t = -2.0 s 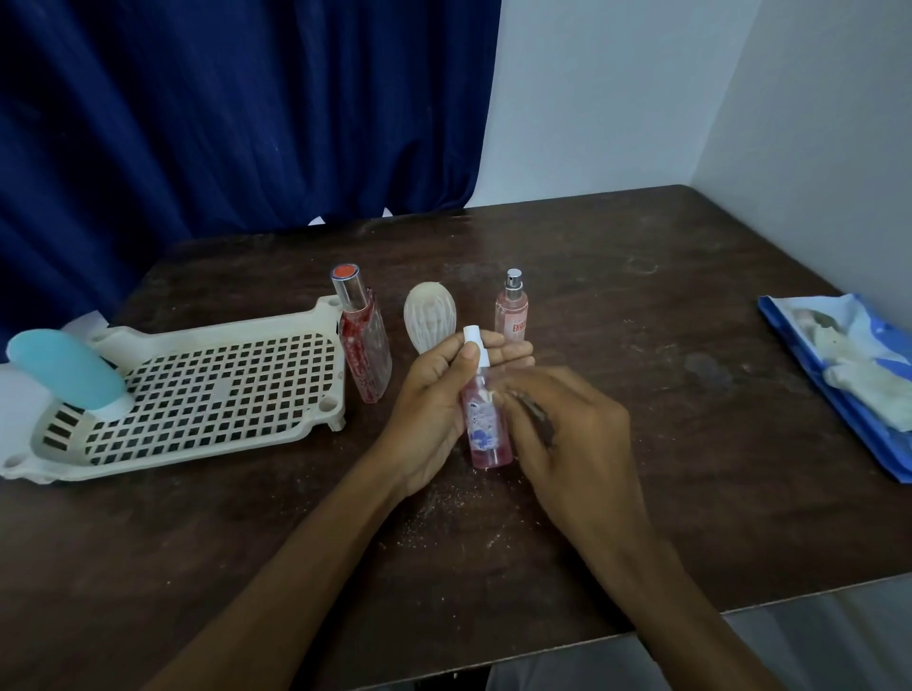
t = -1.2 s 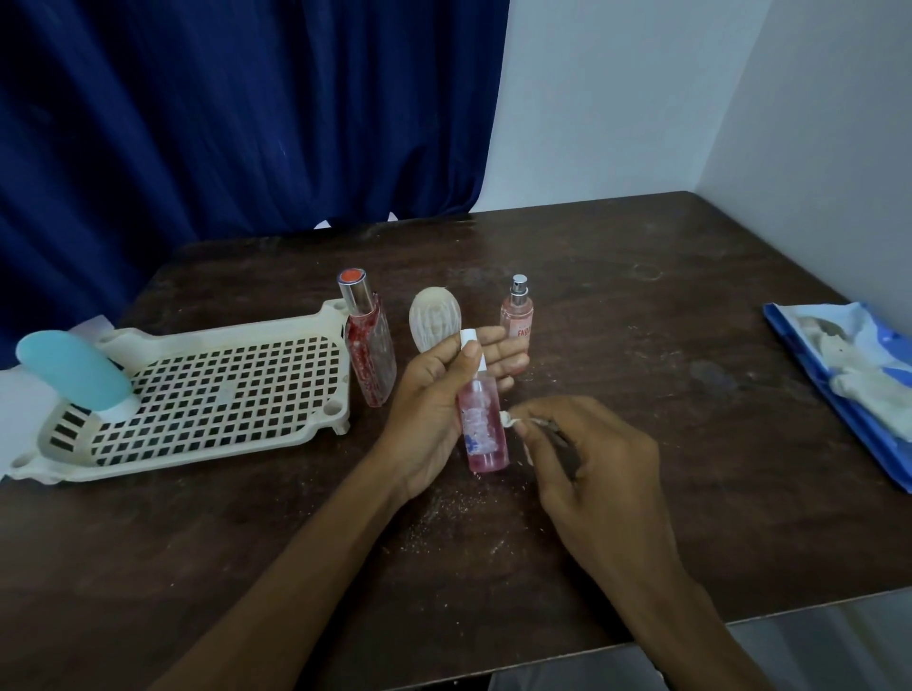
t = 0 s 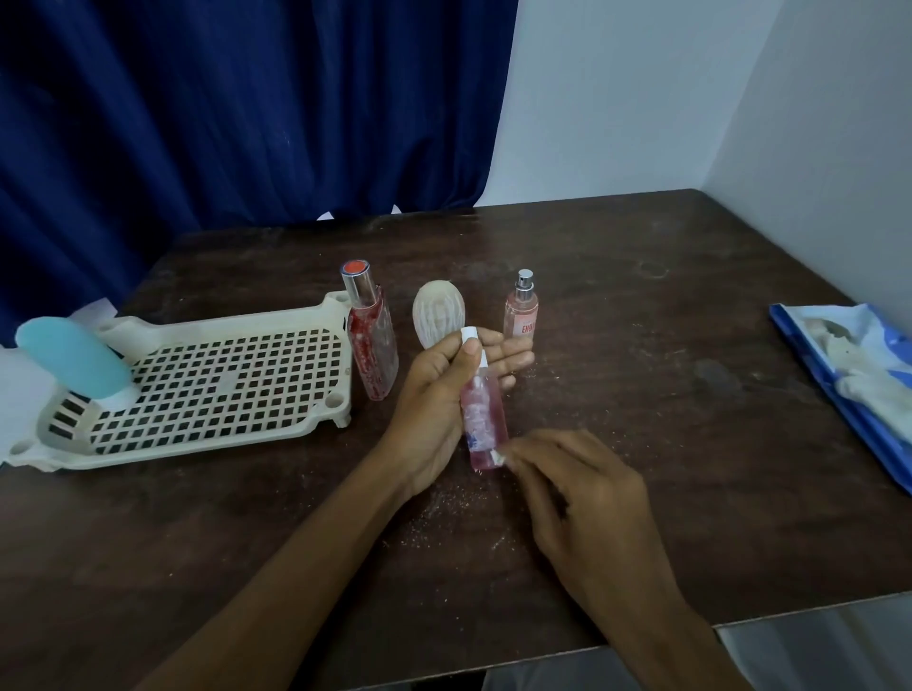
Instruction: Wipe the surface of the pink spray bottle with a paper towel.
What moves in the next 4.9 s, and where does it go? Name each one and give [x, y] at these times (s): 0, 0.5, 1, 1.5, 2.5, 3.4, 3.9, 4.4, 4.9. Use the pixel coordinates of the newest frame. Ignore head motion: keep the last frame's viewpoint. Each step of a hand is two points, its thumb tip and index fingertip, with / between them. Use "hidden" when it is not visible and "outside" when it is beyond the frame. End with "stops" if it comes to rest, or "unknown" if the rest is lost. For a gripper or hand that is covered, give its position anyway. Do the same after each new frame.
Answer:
pink spray bottle with white nozzle: [483, 413] [489, 411] [492, 406] [490, 407] [485, 403] stops
crumpled white paper towel: [500, 459] [519, 470] [539, 481] [533, 501] [547, 456] [540, 443] [521, 471] [505, 442] [489, 414]
right hand: [521, 462]/[507, 449] [516, 480]/[507, 458] [524, 472]/[515, 459] [515, 486]/[505, 467] [528, 450]/[516, 432] [517, 431]/[508, 418] [494, 449]/[487, 429] [495, 446]/[490, 430] [500, 433]/[491, 413]

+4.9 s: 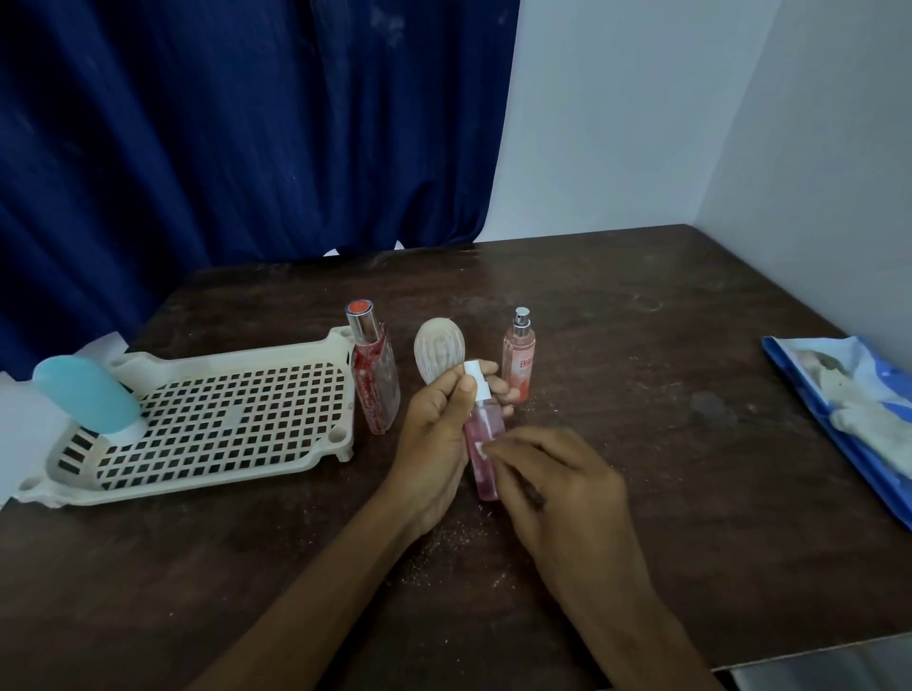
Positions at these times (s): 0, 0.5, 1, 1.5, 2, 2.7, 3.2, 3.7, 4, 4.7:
pink spray bottle with white nozzle: [484, 436] [485, 429] [485, 425] [493, 425] [494, 442] [499, 447] [489, 438] [480, 444] stops
crumpled white paper towel: [489, 449] hidden hidden hidden [501, 439] [541, 424] [514, 497] [518, 464] [536, 446] [530, 443]
left hand: [473, 375]/[502, 369] [475, 377]/[502, 370] [482, 377]/[500, 369] [492, 380]/[505, 369] [490, 379]/[506, 368] [488, 380]/[514, 368] [489, 375]/[511, 372] [476, 373]/[502, 374] stops
right hand: [500, 468]/[491, 448] [488, 479]/[481, 461] [490, 456]/[488, 447] [499, 449]/[491, 436] [522, 447]/[510, 435] [525, 420]/[515, 399] [496, 475]/[480, 463] [496, 446]/[484, 432] [518, 433]/[508, 425] [515, 429]/[501, 422]

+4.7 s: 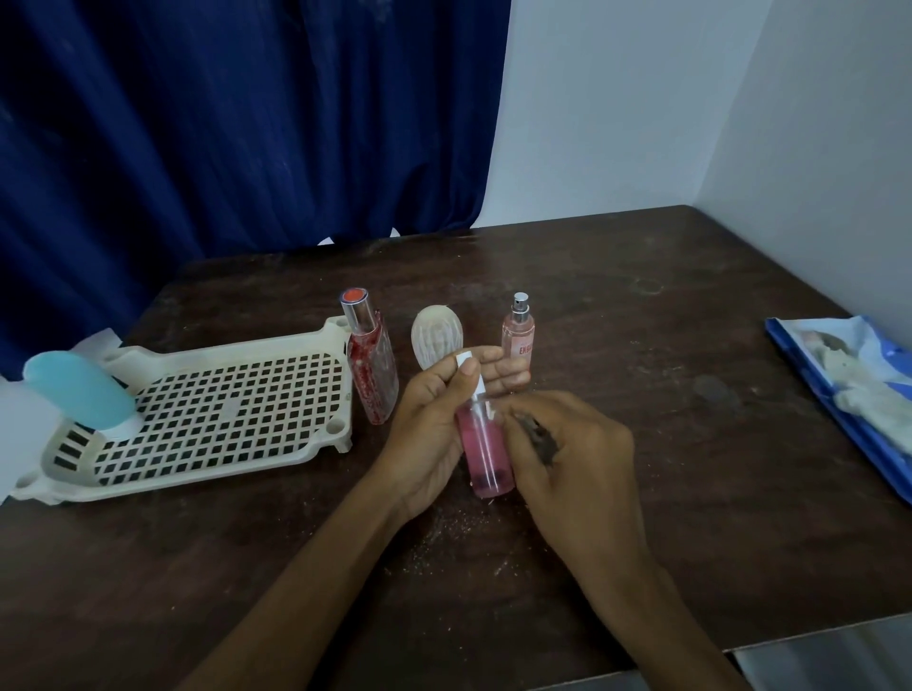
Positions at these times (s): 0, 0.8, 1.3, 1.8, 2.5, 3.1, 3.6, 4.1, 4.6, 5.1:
pink spray bottle with white nozzle: [483, 435] [469, 415] [485, 437] [483, 433] [479, 410] [493, 428] [488, 426] [490, 426] [507, 449] [473, 463]
crumpled white paper towel: [530, 430] [532, 449] [534, 461] [503, 439] [518, 424] [529, 411] [505, 472] [537, 482] [570, 478] [565, 482]
left hand: [474, 358]/[506, 352] [476, 360]/[499, 355] [483, 364]/[503, 351] [472, 359]/[493, 353] [481, 364]/[496, 348] [472, 361]/[494, 346] [473, 360]/[492, 350] [478, 360]/[494, 351] [506, 391]/[505, 343] [469, 421]/[465, 385]
right hand: [514, 416]/[500, 410] [477, 436]/[469, 426] [520, 451]/[511, 431] [517, 442]/[505, 432] [477, 448]/[468, 438] [518, 402]/[507, 386] [527, 479]/[514, 465] [525, 481]/[515, 468] [574, 450]/[570, 436] [569, 455]/[568, 442]

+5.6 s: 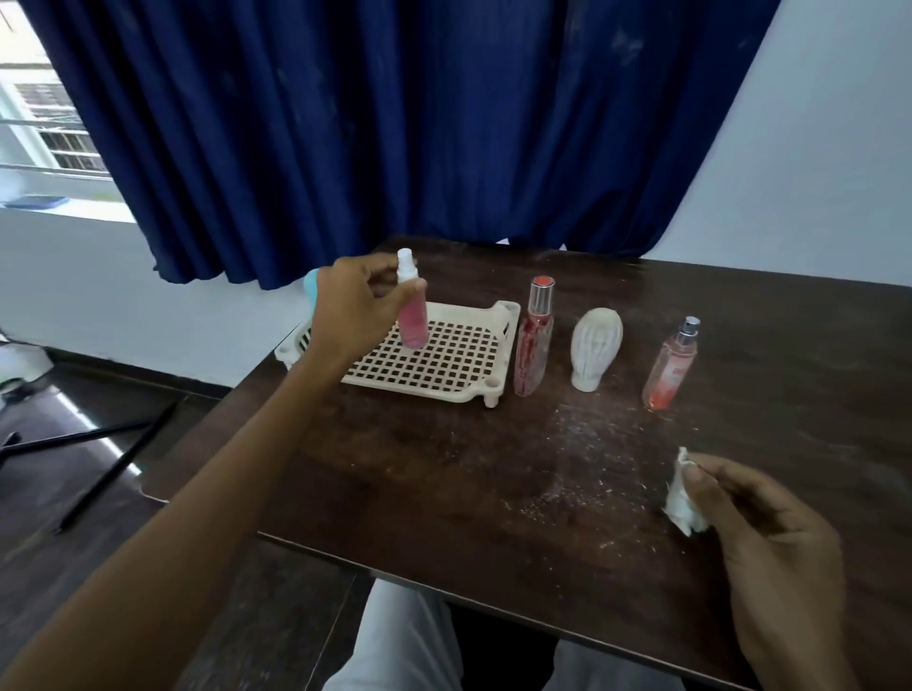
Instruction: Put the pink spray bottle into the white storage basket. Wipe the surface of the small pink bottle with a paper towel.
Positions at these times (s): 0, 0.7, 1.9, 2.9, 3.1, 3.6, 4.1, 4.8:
pink spray bottle with white nozzle: [412, 306] [371, 315] [382, 316] stops
crumpled white paper towel: [685, 496] [683, 497] [710, 486] [733, 472] [705, 441] [678, 424] [683, 415] [676, 452]
small coral-pink bottle with silver nozzle: [670, 368] [670, 368] [670, 368] [640, 432] [642, 439] [640, 441] [641, 441] [635, 437]
left hand: [420, 280]/[411, 262] [381, 290]/[367, 279] [682, 328]/[683, 285] [655, 364]/[685, 376] [653, 367]/[685, 381] [655, 365]/[678, 375] [659, 368]/[679, 376] [651, 365]/[668, 377]
right hand: [693, 471]/[695, 456] [686, 469]/[692, 455] [728, 462]/[728, 450] [751, 459]/[755, 437] [708, 429]/[707, 404] [680, 425]/[677, 400] [680, 407]/[676, 387] [673, 434]/[669, 417]

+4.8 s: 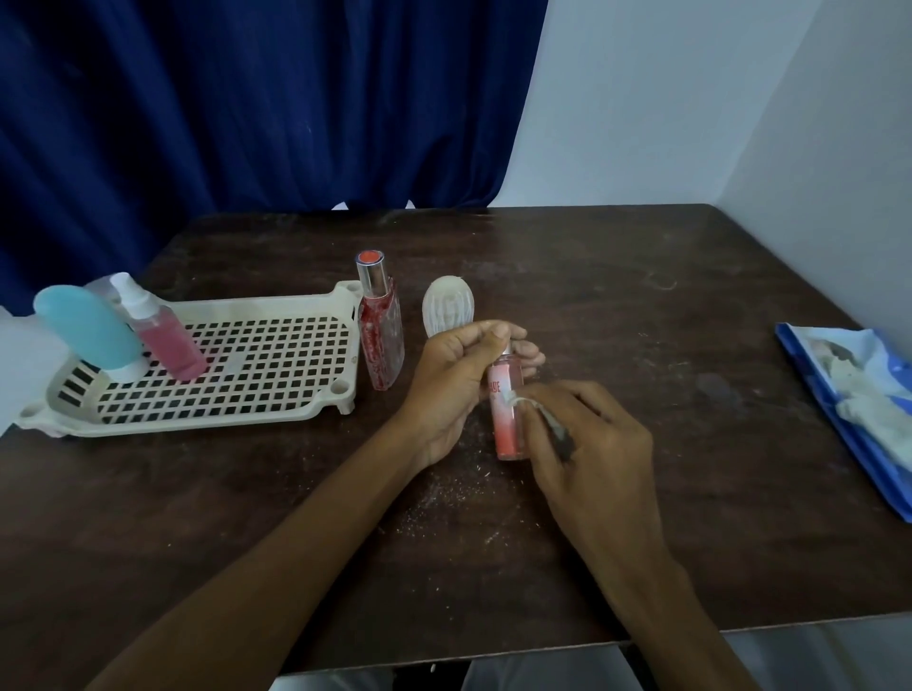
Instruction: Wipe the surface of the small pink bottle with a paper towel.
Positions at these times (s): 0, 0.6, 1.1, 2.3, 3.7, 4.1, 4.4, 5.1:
crumpled white paper towel: [542, 419] [538, 413] [528, 432] [523, 457] [558, 443] [555, 439] [539, 437] [533, 419]
right hand: [536, 402]/[530, 383] [529, 408]/[524, 392] [518, 422]/[513, 411] [519, 451]/[512, 436] [547, 439]/[538, 418] [545, 432]/[537, 410] [532, 430]/[522, 413] [526, 413]/[518, 397]

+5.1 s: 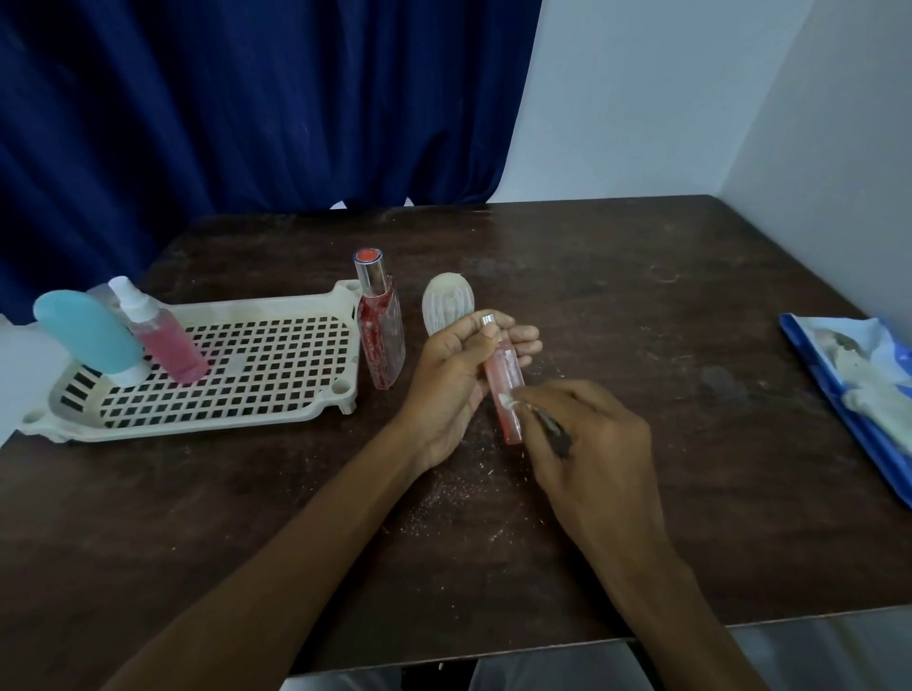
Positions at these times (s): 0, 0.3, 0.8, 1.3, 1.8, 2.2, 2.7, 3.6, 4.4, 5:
crumpled white paper towel: [536, 416] [541, 406] [535, 412] [547, 415] [537, 392] [539, 394] [531, 397] [518, 382] [502, 356] [508, 364]
right hand: [528, 410]/[520, 394] [530, 399]/[522, 381] [527, 406]/[520, 393] [536, 408]/[529, 395] [524, 381]/[518, 376] [525, 376]/[518, 373] [519, 380]/[511, 373] [524, 383]/[519, 383] [515, 354]/[504, 339] [512, 369]/[504, 357]

